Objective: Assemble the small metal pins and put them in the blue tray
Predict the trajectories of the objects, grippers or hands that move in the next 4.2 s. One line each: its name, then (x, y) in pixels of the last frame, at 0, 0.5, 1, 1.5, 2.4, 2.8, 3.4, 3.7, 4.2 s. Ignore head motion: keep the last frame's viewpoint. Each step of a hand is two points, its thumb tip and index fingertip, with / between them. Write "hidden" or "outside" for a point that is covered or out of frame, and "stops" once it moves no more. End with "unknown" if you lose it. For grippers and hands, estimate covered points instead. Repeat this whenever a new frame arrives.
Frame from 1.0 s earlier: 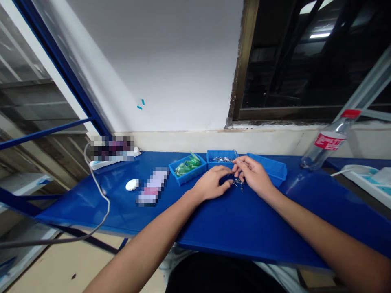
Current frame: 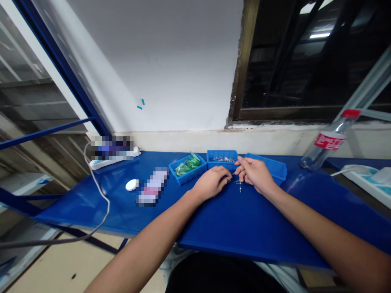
small metal pin assembly: (237, 162) (228, 168) (227, 168) (228, 168) (225, 173) (228, 167) (230, 161) (232, 157) (230, 172)
left hand: (229, 179)/(233, 180) (227, 175)/(229, 169) (224, 170)/(228, 167) (228, 170)/(228, 165) (225, 177)/(226, 160) (226, 170)/(225, 159) (232, 177)/(232, 171) (233, 187)/(234, 178) (230, 183)/(228, 173)
right hand: (237, 157)/(236, 164) (228, 169)/(228, 167) (228, 170)/(229, 167) (229, 175)/(228, 168) (226, 174)/(228, 175) (230, 167)/(229, 172) (231, 166)/(231, 166) (234, 160)/(234, 166) (236, 175)/(230, 176)

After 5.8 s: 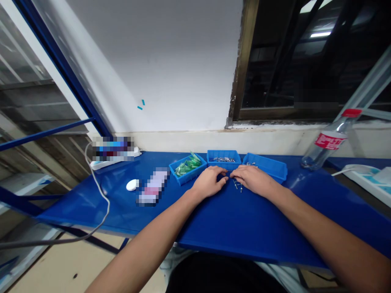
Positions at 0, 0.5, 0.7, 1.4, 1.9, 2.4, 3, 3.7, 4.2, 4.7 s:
small metal pin assembly: (229, 175) (226, 173) (225, 173) (225, 174) (228, 170) (227, 170) (229, 177) (229, 169) (229, 160) (242, 162)
left hand: (228, 179)/(229, 175) (225, 177)/(227, 175) (225, 177)/(226, 174) (224, 179)/(227, 175) (226, 171)/(228, 170) (230, 173)/(231, 168) (228, 183)/(233, 164) (228, 169)/(224, 154) (226, 167)/(224, 155) (231, 181)/(233, 175)
right hand: (236, 178)/(230, 180) (234, 177)/(226, 178) (232, 175)/(226, 175) (232, 177)/(227, 179) (235, 175)/(228, 169) (232, 175)/(227, 172) (231, 178)/(231, 179) (229, 173)/(227, 178) (232, 164)/(230, 170) (240, 163)/(239, 165)

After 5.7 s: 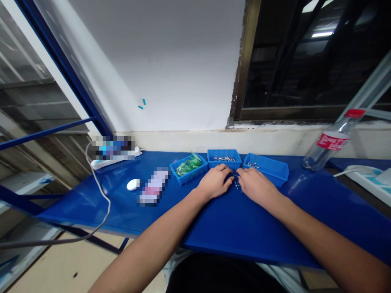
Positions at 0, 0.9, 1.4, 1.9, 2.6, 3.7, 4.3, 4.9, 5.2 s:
left hand: (234, 179)/(235, 175) (226, 175)/(228, 175) (228, 165)/(227, 166) (231, 174)/(226, 170) (232, 169)/(223, 154) (230, 170)/(227, 159) (227, 165)/(226, 166) (222, 159)/(226, 161) (227, 165)/(222, 163)
right hand: (241, 178)/(239, 176) (232, 173)/(228, 172) (232, 172)/(229, 171) (232, 171)/(232, 165) (234, 171)/(229, 166) (234, 168)/(232, 175) (230, 172)/(228, 174) stops

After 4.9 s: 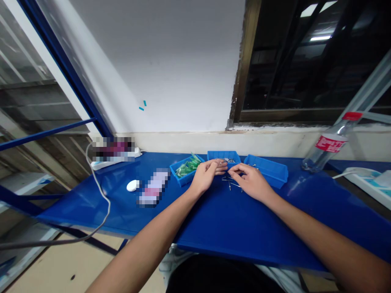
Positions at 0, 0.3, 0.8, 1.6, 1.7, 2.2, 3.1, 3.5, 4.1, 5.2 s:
small metal pin assembly: (227, 170) (227, 170) (227, 172) (239, 156) (242, 155) (241, 153) (232, 168) (228, 171) (231, 171) (231, 171)
small metal pin: hidden hidden hidden (234, 180) (234, 180) (234, 180) (228, 179) (226, 172) hidden hidden
left hand: (221, 160)/(225, 163) (226, 167)/(222, 164) (227, 178)/(224, 170) (231, 176)/(231, 172) (232, 183)/(235, 178) (234, 188)/(235, 183) (226, 181)/(231, 181) (224, 175)/(227, 173) (232, 178)/(230, 172) (232, 173)/(228, 164)
right hand: (231, 172)/(229, 175) (231, 172)/(229, 174) (230, 173)/(229, 174) (238, 162)/(236, 165) (241, 160)/(238, 163) (242, 158)/(238, 161) (232, 169)/(231, 173) (230, 175)/(228, 172) (232, 173)/(232, 170) (234, 173)/(231, 171)

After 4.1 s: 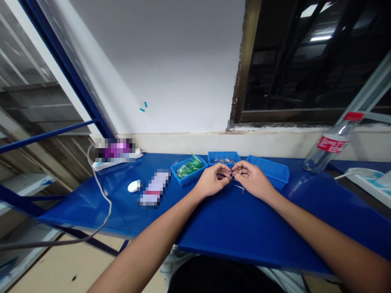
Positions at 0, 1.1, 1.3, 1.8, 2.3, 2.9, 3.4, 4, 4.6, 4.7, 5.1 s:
left hand: (232, 179)/(230, 173) (233, 173)/(229, 164) (232, 175)/(227, 163) (225, 175)/(223, 159) (226, 182)/(230, 162) (229, 182)/(234, 161) (231, 172)/(225, 156) (228, 173)/(224, 157) (230, 178)/(232, 162) (229, 174)/(229, 159) (228, 167)/(227, 161)
right hand: (232, 174)/(233, 171) (234, 173)/(232, 172) (233, 175)/(231, 175) (231, 175)/(227, 170) (231, 178)/(226, 174) (234, 178)/(229, 171) (232, 178)/(224, 166) (231, 176)/(229, 173) (233, 173)/(233, 178) (233, 171)/(232, 177) (231, 171)/(230, 175)

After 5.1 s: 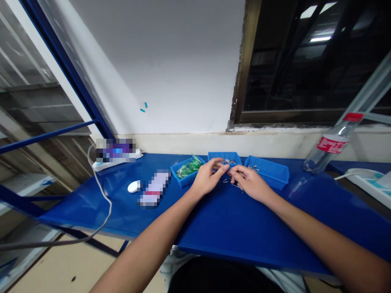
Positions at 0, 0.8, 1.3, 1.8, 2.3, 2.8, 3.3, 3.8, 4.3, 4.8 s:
small metal pin assembly: (229, 167) (233, 169) (228, 179) (229, 175) (231, 172) (227, 175) (229, 171) (232, 161) (231, 171) (229, 173)
small metal pin: hidden (233, 180) (225, 180) (225, 175) hidden hidden hidden hidden hidden hidden
small metal pin: hidden hidden hidden hidden hidden hidden hidden (236, 181) (228, 181) (226, 172)
left hand: (228, 168)/(227, 162) (227, 184)/(232, 181) (218, 181)/(225, 181) (219, 178)/(226, 175) (231, 173)/(231, 170) (227, 179)/(226, 161) (227, 172)/(225, 161) (233, 185)/(236, 179) (223, 183)/(232, 184) (223, 178)/(229, 172)
right hand: (231, 171)/(230, 176) (232, 169)/(233, 174) (232, 181)/(227, 182) (236, 179)/(230, 176) (234, 176)/(232, 175) (229, 177)/(228, 177) (232, 173)/(230, 178) (233, 165)/(232, 170) (231, 173)/(233, 177) (233, 175)/(231, 176)

